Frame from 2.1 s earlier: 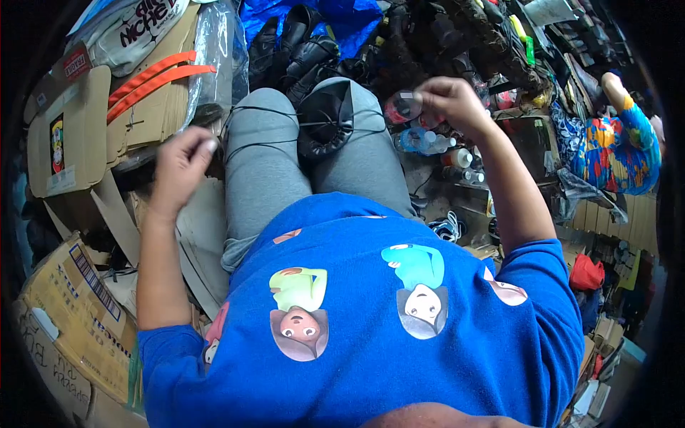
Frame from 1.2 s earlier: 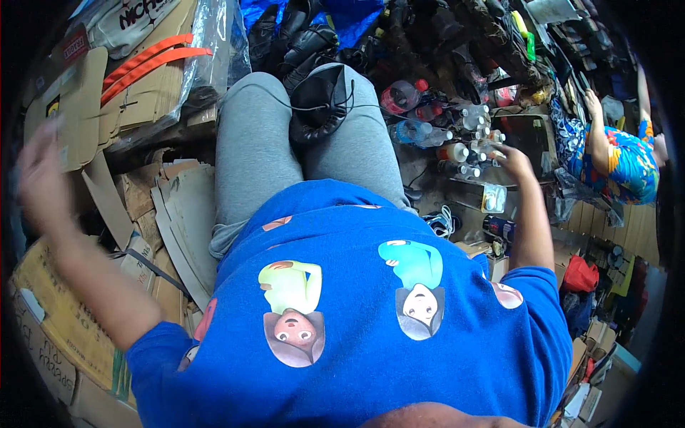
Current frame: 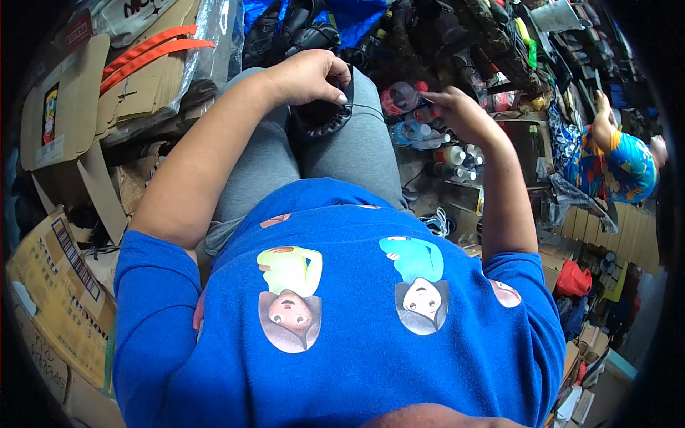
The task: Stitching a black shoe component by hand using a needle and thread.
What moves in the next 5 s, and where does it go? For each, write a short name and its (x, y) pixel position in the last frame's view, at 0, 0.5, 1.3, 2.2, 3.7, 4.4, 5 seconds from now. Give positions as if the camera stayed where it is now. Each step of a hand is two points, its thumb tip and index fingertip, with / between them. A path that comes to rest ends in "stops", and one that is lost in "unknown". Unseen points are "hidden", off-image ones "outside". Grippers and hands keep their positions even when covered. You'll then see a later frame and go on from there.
black thread with needles: (366, 107) (356, 103) (345, 108) (334, 83) (344, 129) (375, 111) (363, 123)
left hand: (339, 102)/(341, 86) (340, 104)/(347, 94) (330, 109)/(350, 102) (328, 100)/(345, 86) (311, 149)/(320, 131) (350, 112)/(345, 99) (337, 110)/(353, 106)
right hand: (440, 113)/(427, 103) (371, 101)/(367, 94) (367, 118)/(354, 112) (348, 104)/(346, 100) (344, 113)/(364, 105) (392, 135)/(400, 144) (383, 129)/(369, 119)

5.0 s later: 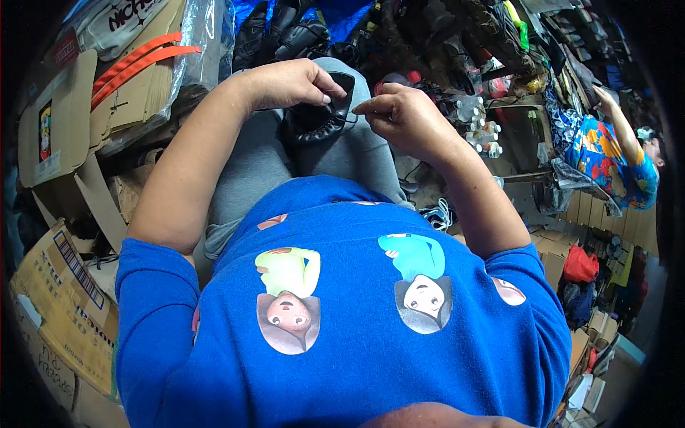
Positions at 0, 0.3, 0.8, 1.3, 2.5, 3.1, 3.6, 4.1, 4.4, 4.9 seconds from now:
black thread with needles: (353, 116) (353, 115) (346, 112) (346, 107) (334, 104) (331, 104) (331, 106) (336, 106) stops
left hand: (326, 105)/(343, 100) (330, 103)/(346, 96) (318, 105)/(340, 100) (339, 95)/(348, 90) (290, 109)/(308, 96) (306, 110)/(314, 99) (306, 114)/(315, 103) (314, 112)/(325, 105) stops
right hand: (374, 120)/(359, 111) (375, 117)/(359, 110) (368, 122)/(351, 112) (369, 114)/(351, 105) (365, 124)/(344, 111) (379, 112)/(348, 100) (368, 101)/(347, 99) (367, 110)/(347, 103) stops

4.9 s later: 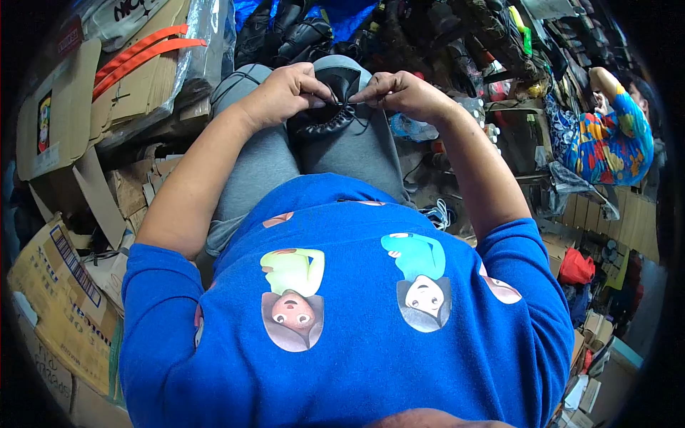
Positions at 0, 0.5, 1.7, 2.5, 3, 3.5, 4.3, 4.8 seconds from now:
black leather shoe upper: (331, 106) (329, 102) (333, 96) (314, 94) (314, 94) (314, 94) (314, 94) (321, 109)
black thread with needles: (342, 104) (332, 104) (362, 104) (353, 101) (347, 101) (344, 100) (360, 101) (362, 99)
left hand: (318, 107)/(332, 100) (310, 116)/(325, 103) (322, 103)/(322, 98) (267, 115)/(269, 112) (316, 139)/(317, 148) unknown
right hand: (370, 106)/(353, 101) (369, 115)/(353, 102) (372, 117)/(374, 113) (387, 97)/(385, 94) (346, 78)/(333, 89) (519, 143)/(520, 133) (427, 103)/(419, 87) (364, 87)/(360, 83)

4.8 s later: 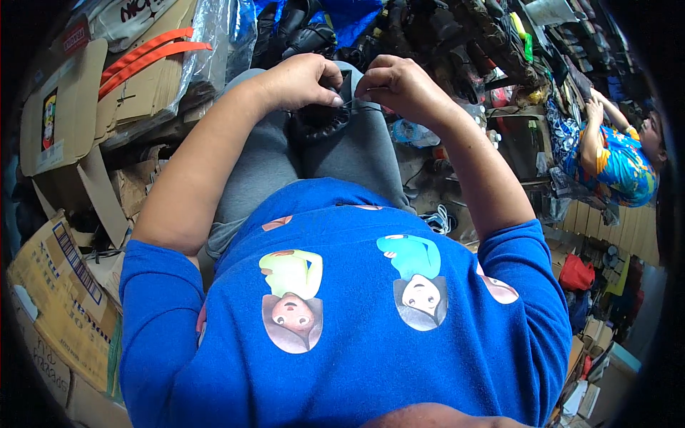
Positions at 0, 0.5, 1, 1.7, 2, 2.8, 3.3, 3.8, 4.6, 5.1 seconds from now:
black thread with needles: (364, 105) (353, 109) (345, 112) (362, 102) (337, 107) (357, 111) (372, 119) (367, 119) (366, 120) (361, 111)
left hand: (335, 105)/(334, 90) (336, 107)/(347, 96) (333, 114)/(353, 104) (299, 108)/(301, 86) (264, 64)/(275, 65) (251, 73)/(252, 51) (353, 98)/(346, 91) (342, 100)/(356, 94) (342, 100)/(358, 95) (340, 107)/(357, 95)
right hand: (366, 93)/(361, 89) (366, 114)/(357, 108) (375, 126)/(353, 117) (360, 107)/(361, 101) (385, 69)/(381, 74) (392, 103)/(390, 93) (394, 123)/(406, 129) (381, 118)/(368, 108) (379, 107)/(365, 102) (374, 105)/(363, 104)

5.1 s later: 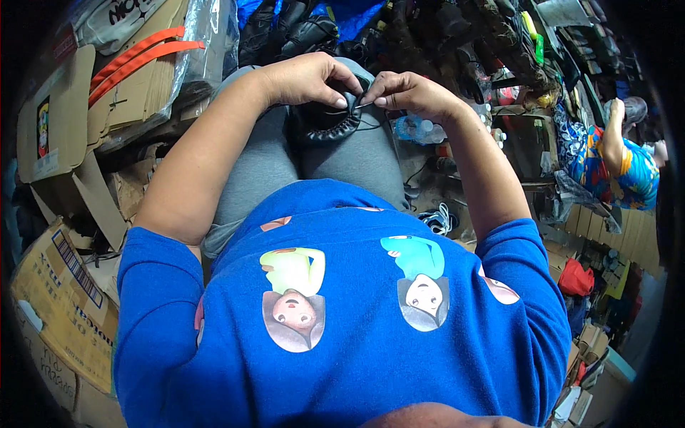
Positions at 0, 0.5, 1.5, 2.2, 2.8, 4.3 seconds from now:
black thread with needles: (362, 111) (354, 107) (340, 110) stops
left hand: (340, 108)/(358, 94) (336, 106)/(352, 88) (305, 119)/(319, 105) (312, 117)/(326, 110) (314, 118)/(328, 112) (306, 119)/(303, 116)
right hand: (376, 106)/(364, 104) (376, 110)/(361, 103) (376, 129)/(356, 112) (378, 108)/(359, 105) (377, 110)/(359, 105) (369, 108)/(373, 106)

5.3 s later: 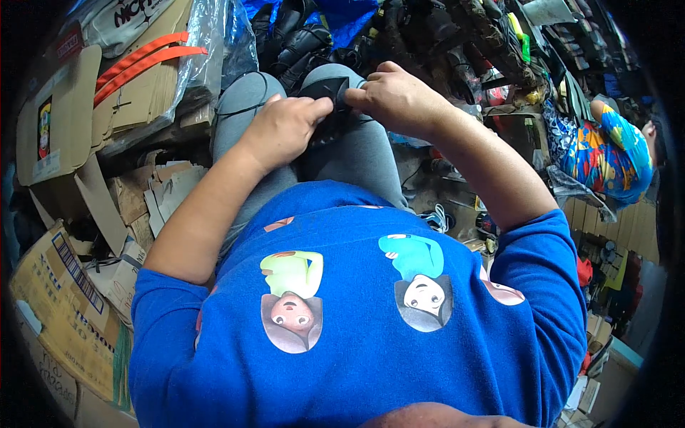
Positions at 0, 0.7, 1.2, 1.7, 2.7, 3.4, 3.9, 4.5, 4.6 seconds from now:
black leather shoe upper: (333, 106) (322, 112) (322, 112) (322, 112) (330, 117) (329, 119) stops
black thread with needles: (355, 118) (261, 110) (358, 107) (341, 109) (369, 110) (360, 114) (353, 111) (343, 105) (341, 104)
left hand: (316, 118)/(321, 115) (297, 160)/(297, 160) (141, 102)/(144, 87) (169, 138)/(166, 151) (347, 113)/(351, 101) (339, 113)/(351, 104) (334, 114)/(349, 106) (334, 110)/(342, 100) (333, 109)/(342, 101)
right hand: (367, 106)/(366, 105) (363, 111)/(358, 112) (453, 139)/(451, 117) (431, 106)/(433, 114) (376, 103)/(369, 97) (375, 119)/(364, 113) (376, 118)/(365, 116) (374, 108)/(358, 107) (370, 110)/(353, 107)

